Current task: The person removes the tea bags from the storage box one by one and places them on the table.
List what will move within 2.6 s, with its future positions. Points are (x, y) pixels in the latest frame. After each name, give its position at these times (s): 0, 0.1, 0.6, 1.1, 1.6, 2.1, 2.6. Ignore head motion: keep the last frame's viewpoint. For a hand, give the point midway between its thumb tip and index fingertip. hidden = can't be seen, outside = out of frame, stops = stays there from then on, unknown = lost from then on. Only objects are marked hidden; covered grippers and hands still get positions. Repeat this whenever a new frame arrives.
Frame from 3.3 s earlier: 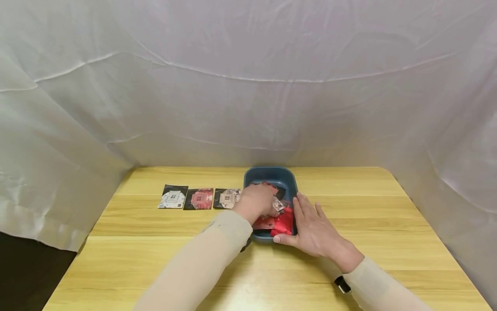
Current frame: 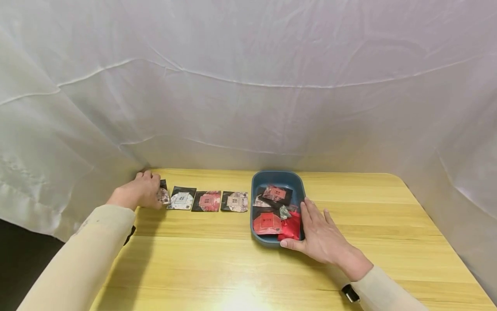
left hand: (161, 191) (159, 192) (157, 197) (162, 197) (163, 196) (164, 193) (186, 185)

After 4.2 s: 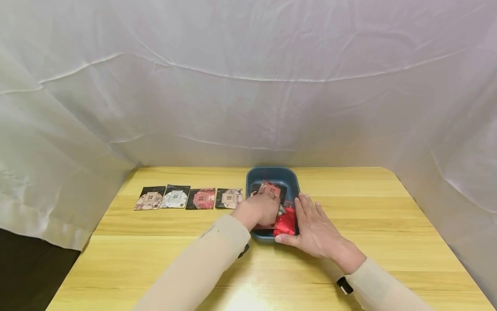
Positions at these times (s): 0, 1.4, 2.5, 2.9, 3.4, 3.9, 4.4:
black and red tea bag: (271, 192) (279, 211) (279, 209) (279, 207) (281, 204) (280, 197) (273, 195)
left hand: (278, 207) (276, 220) (282, 210) (279, 214) (281, 209) (278, 202) (269, 203)

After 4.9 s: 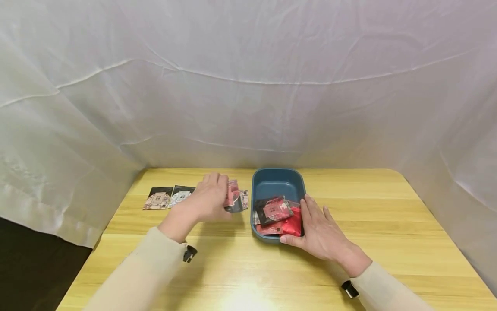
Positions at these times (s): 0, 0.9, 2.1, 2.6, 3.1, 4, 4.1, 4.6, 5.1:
black and red tea bag: (231, 195) (231, 228) (233, 225) (229, 222) stops
black and red tea bag: (274, 211) (274, 211) (274, 211) (274, 211) (274, 211) (284, 209) stops
left hand: (232, 203) (233, 229) (236, 225) (241, 213) (267, 205) (279, 222) (279, 221) (283, 210) (285, 208)

